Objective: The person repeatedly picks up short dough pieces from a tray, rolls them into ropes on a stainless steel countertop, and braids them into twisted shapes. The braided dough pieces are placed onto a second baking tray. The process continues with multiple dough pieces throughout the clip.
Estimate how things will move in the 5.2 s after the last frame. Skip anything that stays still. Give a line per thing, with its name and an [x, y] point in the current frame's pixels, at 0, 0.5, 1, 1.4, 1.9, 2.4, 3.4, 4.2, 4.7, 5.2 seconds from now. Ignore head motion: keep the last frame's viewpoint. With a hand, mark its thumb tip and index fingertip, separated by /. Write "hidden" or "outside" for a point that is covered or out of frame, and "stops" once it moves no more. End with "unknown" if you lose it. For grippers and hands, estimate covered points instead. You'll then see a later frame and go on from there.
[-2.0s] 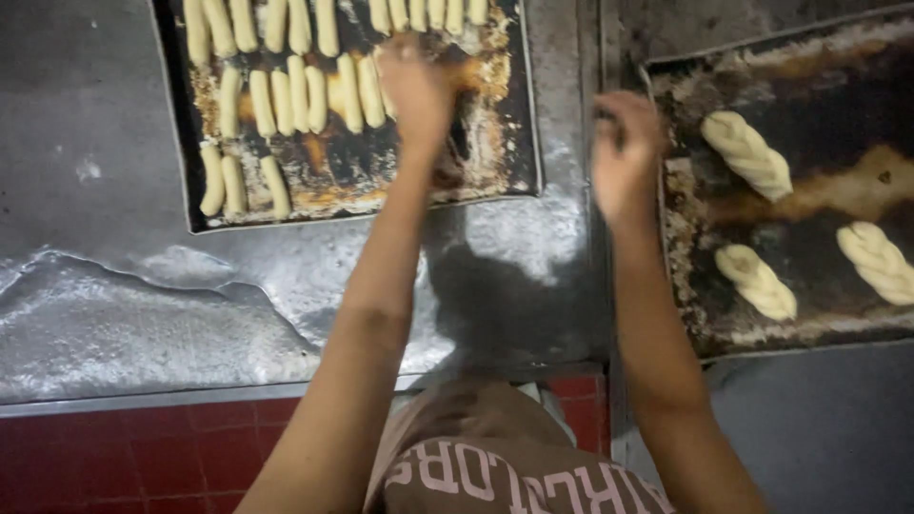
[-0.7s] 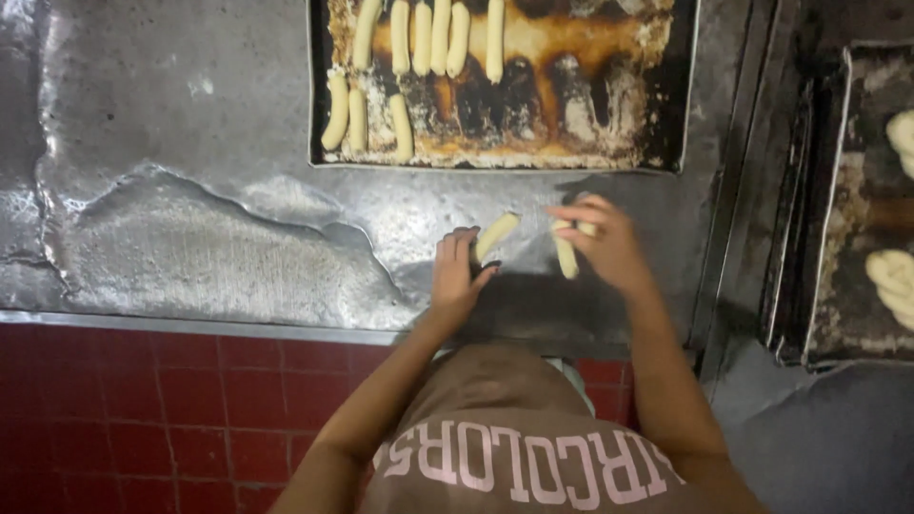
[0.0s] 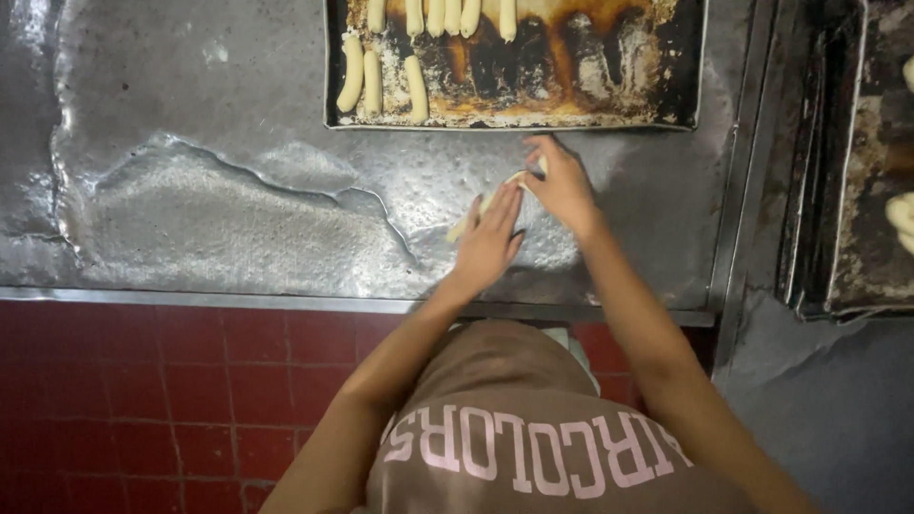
dough strip worked into a braid: [478, 214] [497, 194] [528, 205] [523, 204] [508, 200] [508, 208] [527, 209] [590, 207] outside outside
short dough strip: [526, 178] [570, 220] [556, 208] hidden hidden hidden hidden hidden hidden hidden
short dough strip: [541, 164] [519, 217] [525, 225] hidden hidden hidden hidden hidden hidden hidden
left hand: [521, 233]/[521, 190] [489, 227]/[478, 188] [528, 216]/[535, 176] [489, 229]/[481, 196] [468, 223]/[463, 209] [478, 212]/[467, 208] [502, 228]/[510, 218] [561, 193]/[552, 192] outside outside
right hand: [525, 178]/[526, 143] [515, 183]/[519, 178] [530, 253]/[520, 242] [565, 230]/[575, 216] [510, 251]/[532, 217] [500, 251]/[513, 226] [540, 237]/[546, 227] [631, 216]/[632, 215] outside outside

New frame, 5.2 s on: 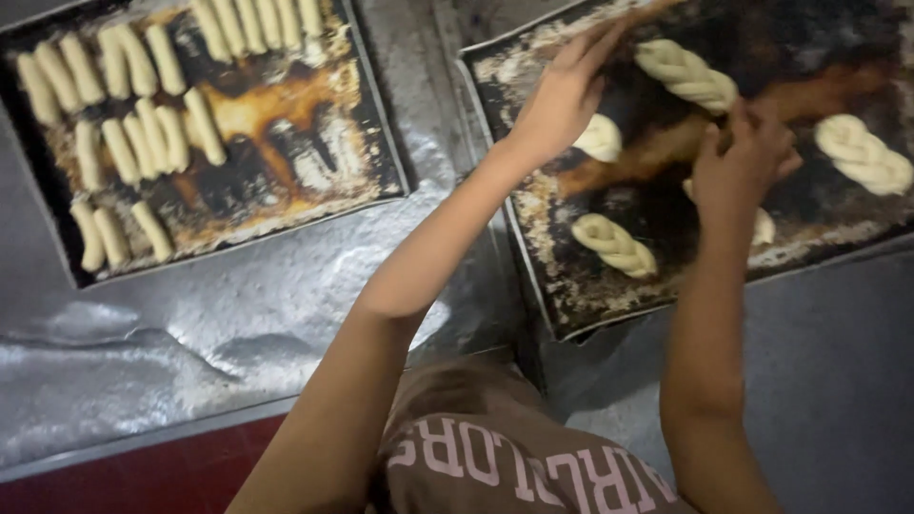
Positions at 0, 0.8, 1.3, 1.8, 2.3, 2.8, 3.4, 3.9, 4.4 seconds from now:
dough strip worked into a braid: [153, 136] [153, 136] [159, 194] [166, 262] [274, 308] [265, 299] [270, 300] [294, 303] [296, 299]
short dough strip: [204, 127] [204, 127] [181, 116] [191, 260] [309, 314] [313, 309] [287, 287] [316, 307] hidden
short dough strip: [173, 138] [173, 138] [173, 138] [236, 261] [306, 288] [290, 274] [292, 325] [311, 341] hidden
left hand: [588, 89]/[627, 19] [192, 222]/[191, 203] [160, 123]/[141, 112] [143, 251]/[147, 246] [276, 333]/[255, 314] [285, 341]/[268, 311] [244, 299]/[244, 272] [302, 316]/[293, 283] [260, 339]/[246, 323]
right hand: [712, 132]/[730, 102] [230, 119]/[225, 95] [165, 117]/[164, 103] [197, 254]/[201, 242] [285, 300]/[263, 277] [270, 292]/[267, 277] [268, 290]/[272, 289] [308, 350]/[294, 341] [353, 324]/[352, 310]

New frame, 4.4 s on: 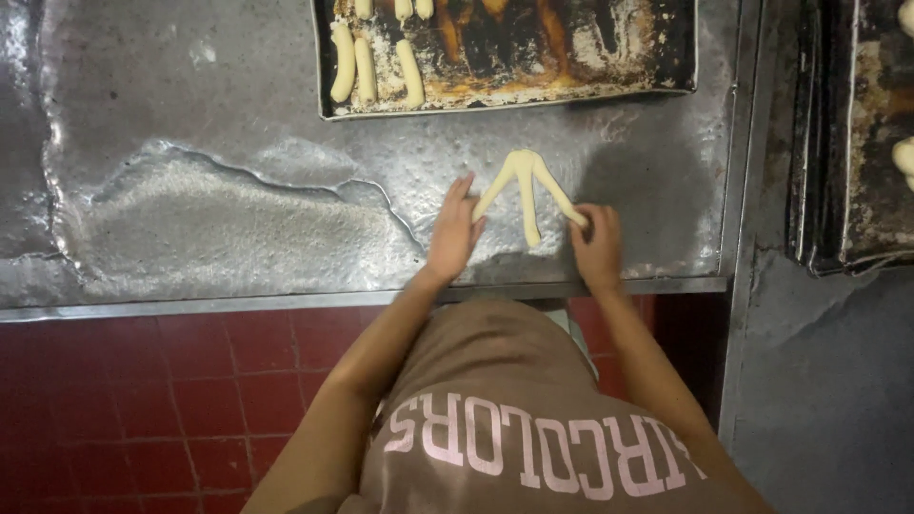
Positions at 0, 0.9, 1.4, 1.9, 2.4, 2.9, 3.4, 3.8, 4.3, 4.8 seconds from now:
dough strip worked into a braid: [526, 186] [509, 189] [515, 195] [550, 189] [559, 194] [590, 173] [829, 98] outside outside hidden
left hand: [483, 216]/[477, 196] [481, 201]/[473, 191] [507, 228]/[494, 220] [516, 215]/[520, 184] [531, 192]/[524, 182] [556, 181]/[558, 152] [779, 85]/[784, 72] outside outside [468, 52]/[457, 32]
right hand: [573, 225]/[579, 209] [506, 236]/[506, 218] [519, 234]/[527, 221] [584, 211]/[581, 204] [596, 204]/[597, 197] [624, 187]/[641, 154] [862, 128]/[878, 122] outside outside [613, 45]/[601, 27]

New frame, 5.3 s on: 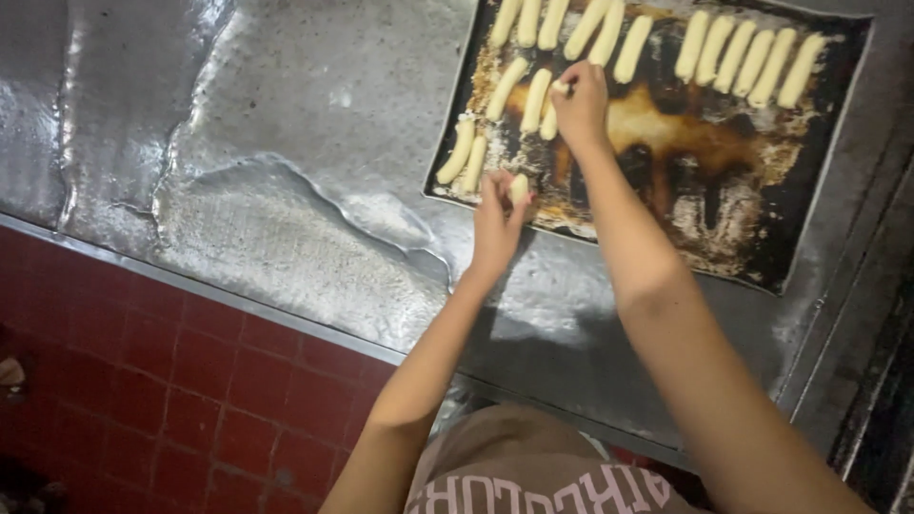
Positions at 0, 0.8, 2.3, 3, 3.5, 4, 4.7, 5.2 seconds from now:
dough strip worked into a braid: [517, 190] [545, 300] [515, 292] [531, 284] [546, 301] [543, 301] [533, 297] [532, 302]
short dough strip: [563, 89] [591, 332] [583, 330] [582, 351] [582, 351] hidden hidden hidden
short dough strip: [536, 100] [601, 305] hidden [539, 302] [538, 330] hidden hidden hidden
left hand: [526, 193]/[512, 182] [537, 329]/[530, 293] [559, 301]/[561, 260] [512, 311]/[512, 268] [555, 330]/[564, 266] [481, 312]/[473, 300] [495, 306]/[489, 295] [510, 327]/[498, 318]
right hand: [558, 91]/[564, 81] [571, 306]/[572, 281] [589, 352]/[610, 335] [559, 263]/[563, 265] [530, 385]/[523, 360] [616, 348]/[622, 340] [540, 339]/[542, 323] [539, 342]/[546, 332]

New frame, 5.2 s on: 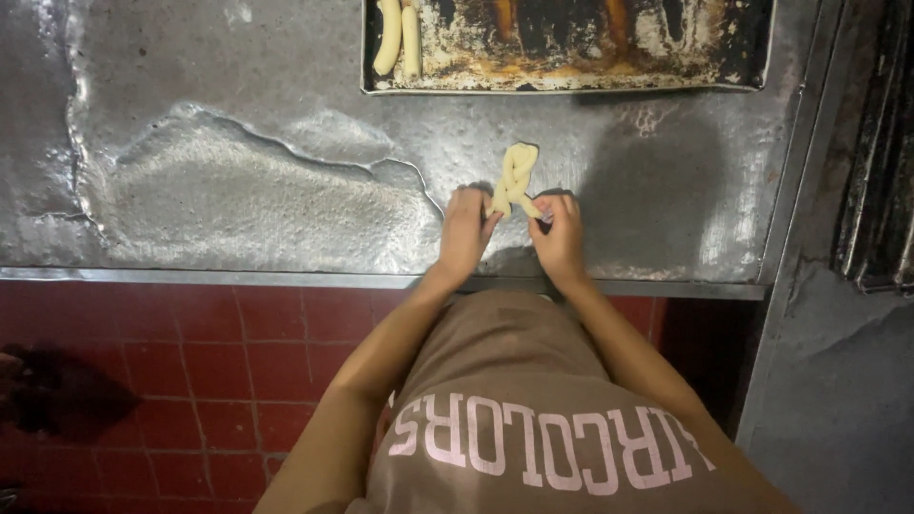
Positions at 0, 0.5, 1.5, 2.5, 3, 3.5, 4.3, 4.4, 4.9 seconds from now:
dough strip worked into a braid: [516, 181] [527, 183] [679, 32] [665, 12] stops
dough strip worked into a braid: [388, 36] [388, 36] [388, 36] [376, 23] [431, 166] [502, 157] [459, 190] [459, 187] [488, 158]
short dough strip: [411, 41] [411, 41] [411, 41] [399, 31] outside [534, 138] [534, 153] [521, 150] [521, 150]
short dough strip: outside outside outside outside outside [582, 158] [537, 131] [548, 174] [502, 177]
left hand: [500, 215]/[486, 208] [504, 201]/[516, 187] outside [382, 17]/[368, 10] [434, 154]/[421, 134] [509, 150]/[494, 116] [522, 186]/[516, 139] [528, 175]/[520, 132] [473, 203]/[458, 157]
right hand: [534, 220]/[538, 207] [547, 211]/[543, 203] [722, 65]/[726, 63] [400, 38]/[407, 23] outside [549, 167]/[547, 136] [529, 132]/[523, 118] [542, 151]/[530, 147] [496, 136]/[515, 110]

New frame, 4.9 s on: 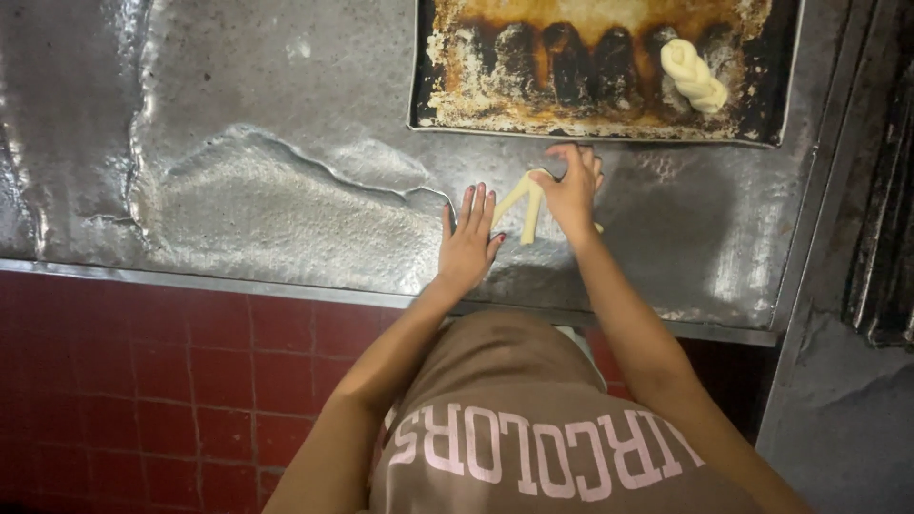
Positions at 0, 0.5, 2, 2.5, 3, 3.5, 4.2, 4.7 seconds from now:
dough strip worked into a braid: [520, 196] [542, 206] [518, 213] [523, 217] [553, 213] [574, 190] [570, 68] [570, 68]
left hand: [503, 237]/[493, 194] [544, 213]/[554, 178] [485, 225]/[476, 214] [515, 246]/[503, 236] [522, 215]/[543, 185] [536, 170]/[535, 169] [663, 54]/[673, 30] [688, 49]/[699, 41]
right hand: [529, 177]/[549, 155] [539, 263]/[530, 249] [508, 264]/[507, 241] [526, 256]/[538, 244] [584, 227]/[588, 217] [619, 198]/[622, 194] [698, 100]/[737, 61] [710, 107]/[736, 74]

